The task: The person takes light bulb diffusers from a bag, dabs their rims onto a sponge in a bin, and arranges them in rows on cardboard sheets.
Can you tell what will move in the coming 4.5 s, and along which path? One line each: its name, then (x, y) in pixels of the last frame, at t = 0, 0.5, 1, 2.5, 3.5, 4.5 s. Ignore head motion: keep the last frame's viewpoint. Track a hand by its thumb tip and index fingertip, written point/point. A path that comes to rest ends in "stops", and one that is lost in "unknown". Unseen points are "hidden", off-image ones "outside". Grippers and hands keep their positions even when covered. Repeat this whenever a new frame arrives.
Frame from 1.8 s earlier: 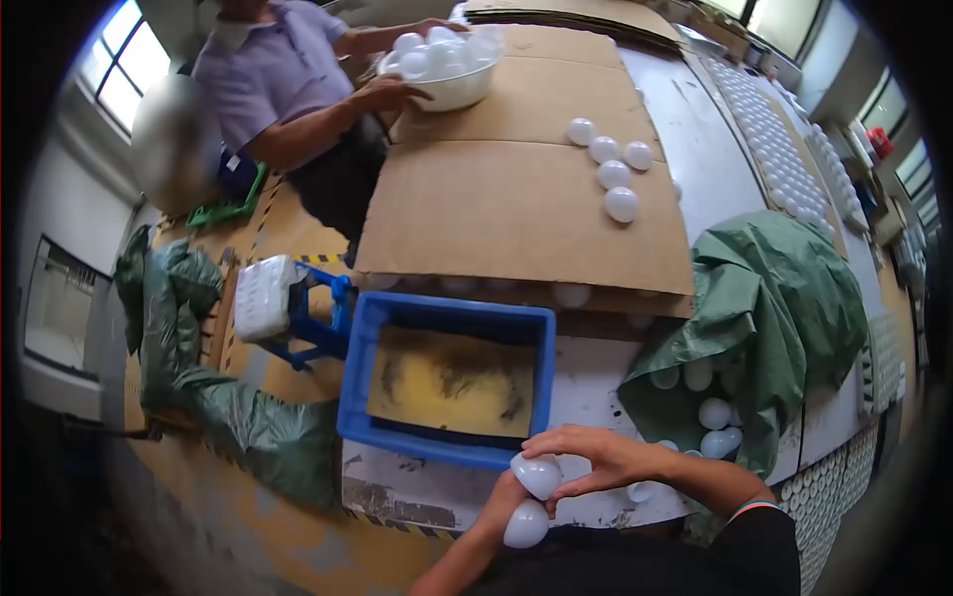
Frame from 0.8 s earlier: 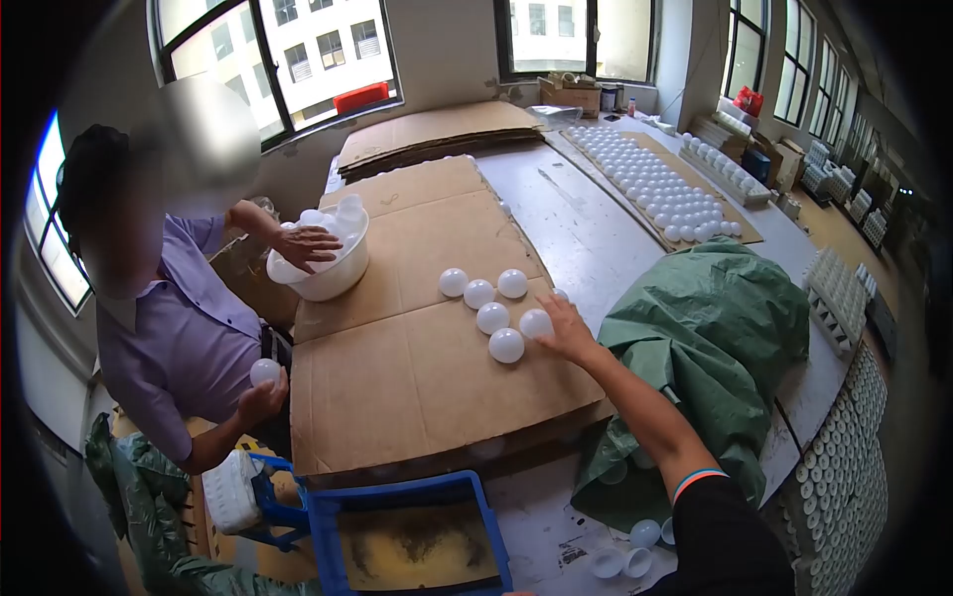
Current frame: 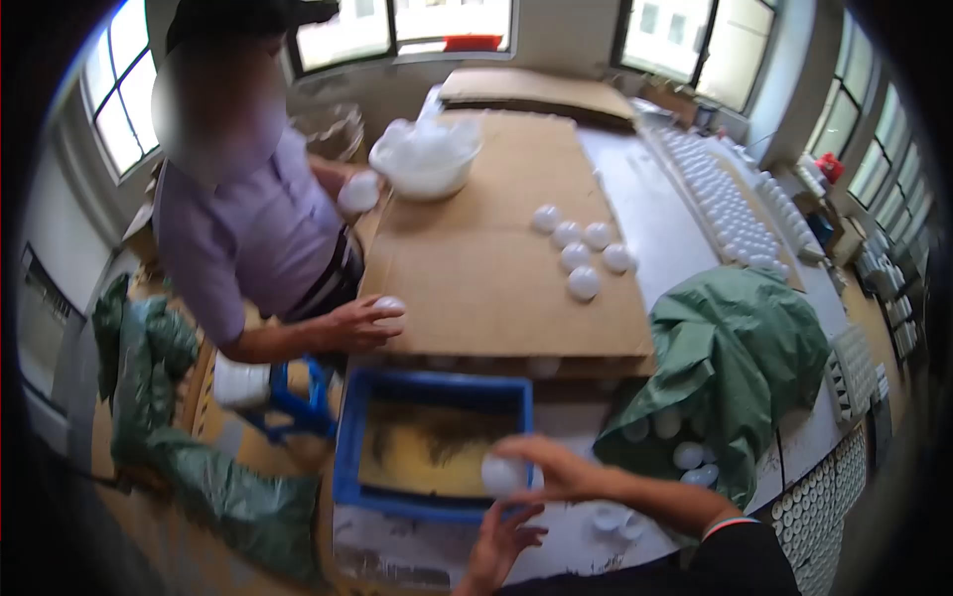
white bulb diffuser: (503, 474) (468, 472) (619, 301) (608, 297) stops
white bulb diffuser: hidden hidden hidden hidden (466, 470) (610, 272)
left hand: (487, 512)/(519, 494) (513, 532)/(523, 524) (567, 515)/(574, 516) (671, 442)/(677, 416) (623, 487)/(626, 463) (577, 505)/(586, 476)
right hand: (514, 497)/(497, 450) (480, 477)/(452, 458) (633, 309)/(645, 280) (631, 570)/(619, 562) (479, 469)/(467, 458) (619, 496)/(617, 470)

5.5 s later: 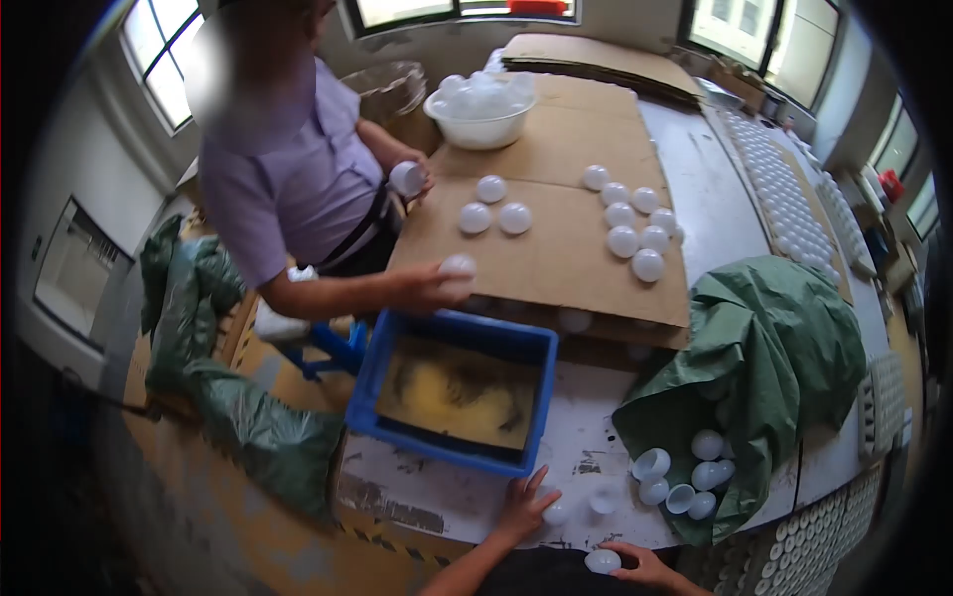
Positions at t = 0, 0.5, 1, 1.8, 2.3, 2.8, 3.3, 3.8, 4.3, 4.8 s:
white bulb diffuser: (602, 562) (481, 425) (589, 250) (580, 224) stops
white bulb diffuser: hidden hidden hidden (569, 485) (481, 429) (600, 263) (602, 240) stops
white bulb diffuser: hidden hidden hidden (569, 538) (552, 523) (559, 507) (540, 496) (511, 488) (505, 399) (523, 382)
white bulb diffuser: hidden hidden hidden hidden hidden hidden hidden hidden (502, 497) (543, 489)
white bulb diffuser: hidden hidden hidden (530, 553) (515, 545) (539, 529) (536, 537) (527, 528) (495, 548) (537, 535)
left hand: (542, 507)/(557, 499) (549, 504)/(569, 497) (572, 486)/(584, 474) (565, 533)/(583, 524) (544, 515)/(563, 499) (557, 494)/(565, 482) (541, 494)/(540, 467) (514, 488)/(508, 449) (487, 498)/(507, 491) (525, 494)/(543, 485)
right hand: (608, 574)/(602, 548) (481, 420)/(470, 409) (594, 269)/(593, 232) (568, 512)/(565, 460) (480, 426)/(464, 409) (606, 281)/(605, 248) (550, 518)/(543, 473) (534, 480)/(543, 441) (512, 417)/(497, 376) (537, 405)/(524, 366)

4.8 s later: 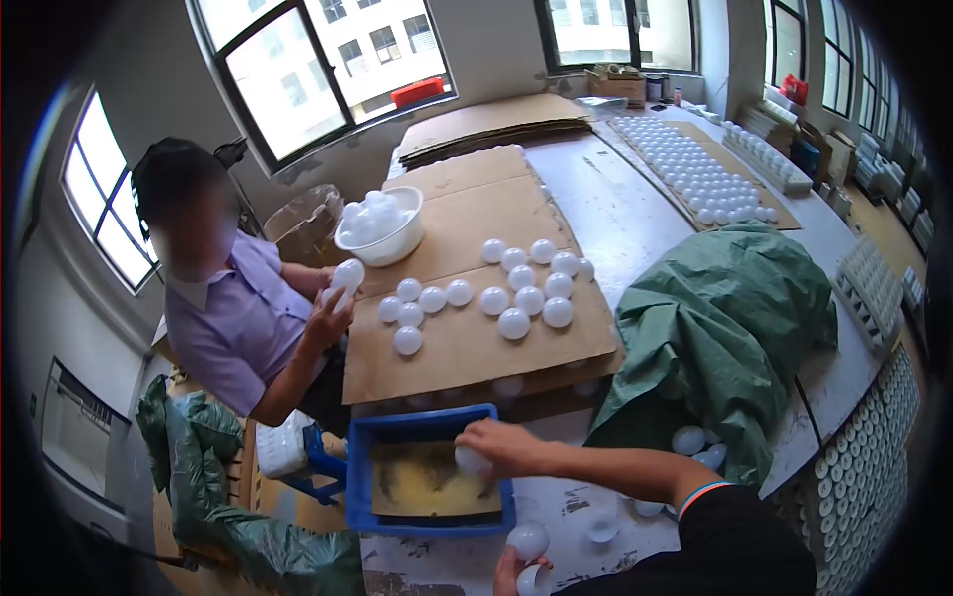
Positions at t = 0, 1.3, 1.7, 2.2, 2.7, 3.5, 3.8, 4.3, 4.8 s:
white bulb diffuser: (474, 456) (511, 323) stops
white bulb diffuser: (527, 541) (558, 553) (448, 492) (559, 350) (583, 295) stops
white bulb diffuser: (533, 581) (559, 591) outside (533, 575) (537, 526) (452, 493) (577, 351) (570, 317) (570, 317)
left hand: (509, 548)/(528, 538) (531, 556)/(549, 548) (499, 590)/(514, 577) (513, 590)/(527, 586) (523, 530)/(528, 520) (568, 554)/(558, 544) (639, 538)/(638, 498) (650, 513)/(656, 480) (645, 515)/(638, 482)
right hand: (486, 473)/(462, 444) (579, 555)/(539, 551) (459, 505)/(428, 490) (560, 367)/(554, 331) (575, 500)/(549, 482) (460, 500)/(445, 485) (578, 364)/(574, 333) (638, 371)/(630, 352) (657, 465)/(645, 451)

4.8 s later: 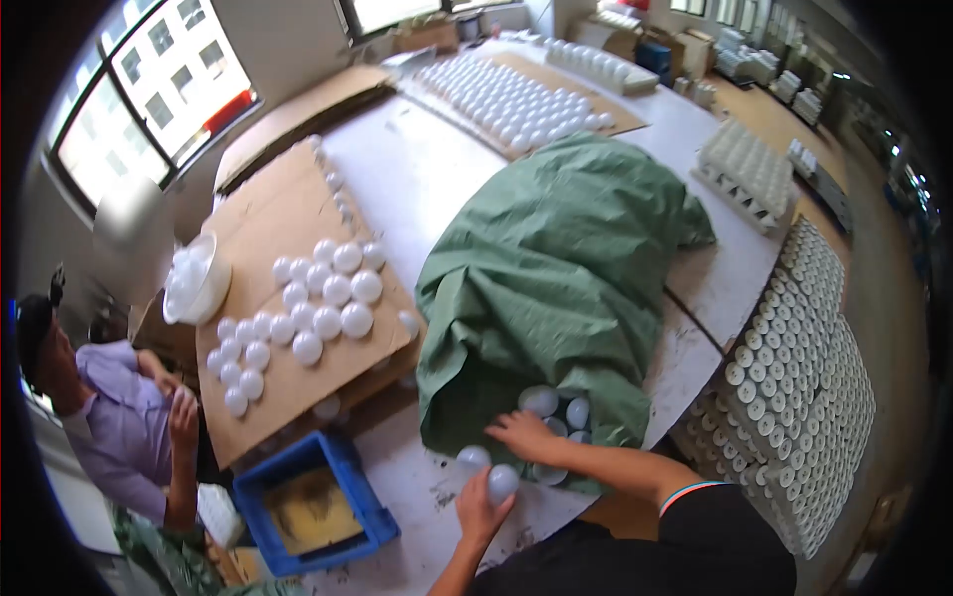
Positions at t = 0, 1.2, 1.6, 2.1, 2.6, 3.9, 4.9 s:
white bulb diffuser: hidden (464, 501) (358, 512) (288, 354) stops
white bulb diffuser: hidden (437, 526) (424, 532) (405, 538) (385, 545) (307, 344) (328, 313)
white bulb diffuser: hidden (418, 538) (401, 544) (378, 552) (355, 559) (387, 547) (396, 570)
white bulb diffuser: hidden (442, 559) (431, 565) (416, 573) (399, 581) hidden (419, 586)
left hand: (514, 498)/(489, 468) (415, 550)/(415, 529) unknown
right hand: (509, 442)/(490, 430) (457, 534)/(428, 496) (353, 522)/(332, 513) (277, 373)/(258, 358) (388, 567)/(352, 537) (309, 354)/(292, 339) (396, 579)/(379, 557)

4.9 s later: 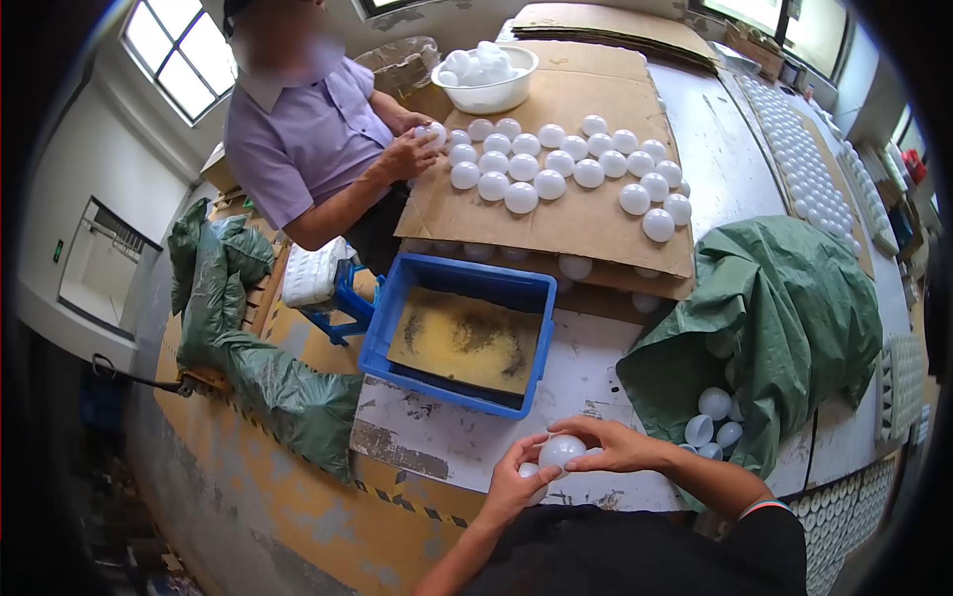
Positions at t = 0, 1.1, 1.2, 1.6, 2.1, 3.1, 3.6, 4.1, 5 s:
white bulb diffuser: (561, 454) (571, 243) (594, 213) (594, 195) (594, 195) hidden hidden hidden hidden
white bulb diffuser: (530, 480) (506, 463) (520, 459) (526, 452) (483, 357) (604, 191) stops
white bulb diffuser: hidden hidden hidden hidden hidden hidden hidden (670, 415) (615, 436)
left hand: (556, 462)/(545, 438) (491, 429)/(507, 425) (511, 418)/(530, 414) (506, 401)/(536, 396) (463, 436)/(487, 428) (560, 445)/(567, 445) (728, 438)/(741, 411) (673, 433)/(676, 408) (618, 452)/(618, 419)
right hand: (568, 464)/(557, 431) (574, 255)/(575, 222) (596, 234)/(595, 204) (551, 462)/(530, 427) (485, 375)/(470, 343) (630, 435)/(633, 417) (704, 470)/(730, 456) (694, 446)/(719, 422) (695, 413)/(703, 398)

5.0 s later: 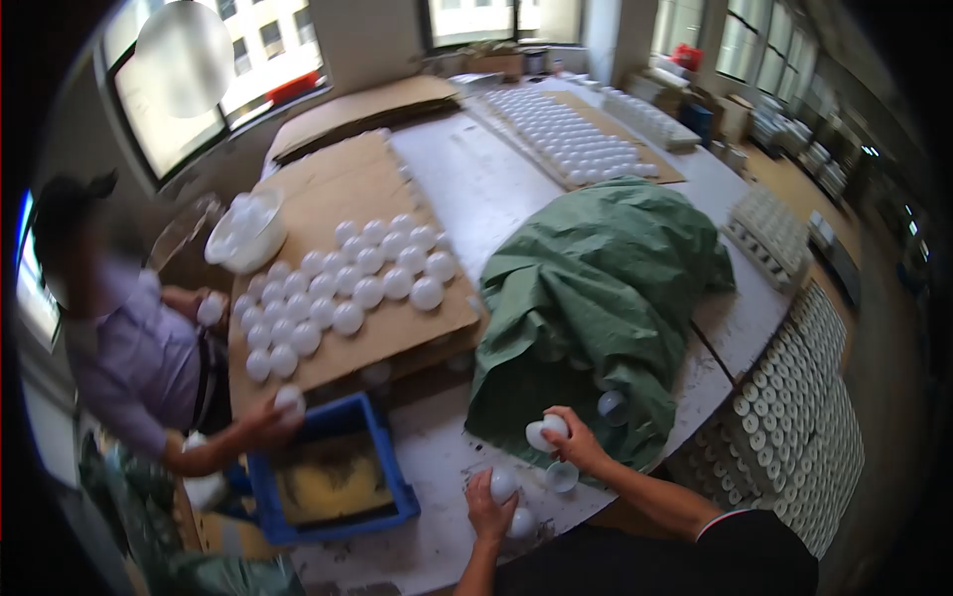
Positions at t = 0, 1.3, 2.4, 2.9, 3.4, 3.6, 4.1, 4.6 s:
white bulb diffuser: (541, 435) (333, 328) stops
white bulb diffuser: (555, 428) (351, 497) (349, 314) stops
white bulb diffuser: hidden (342, 541) (414, 521) (363, 497) (397, 314) stops
white bulb diffuser: (500, 486) (302, 577) (364, 545) (340, 547) (377, 516) (377, 498) (395, 543) (358, 496)
white bulb diffuser: (520, 523) (338, 591) (393, 564) (370, 563) (401, 538) (401, 524) (416, 565) (390, 556)
left hand: (515, 495)/(490, 472) outside/(324, 559) (348, 557)/(388, 524) (330, 556)/(363, 529) (357, 514)/(390, 491) (357, 508)/(399, 491) (386, 545)/(421, 521) (365, 555)/(390, 534)
right hand: (543, 432)/(548, 412) (369, 501)/(347, 494) (435, 533)/(392, 514) (367, 498)/(345, 493) (401, 326)/(385, 301) (390, 381)/(372, 359) (421, 545)/(386, 527) (366, 494)/(356, 490)

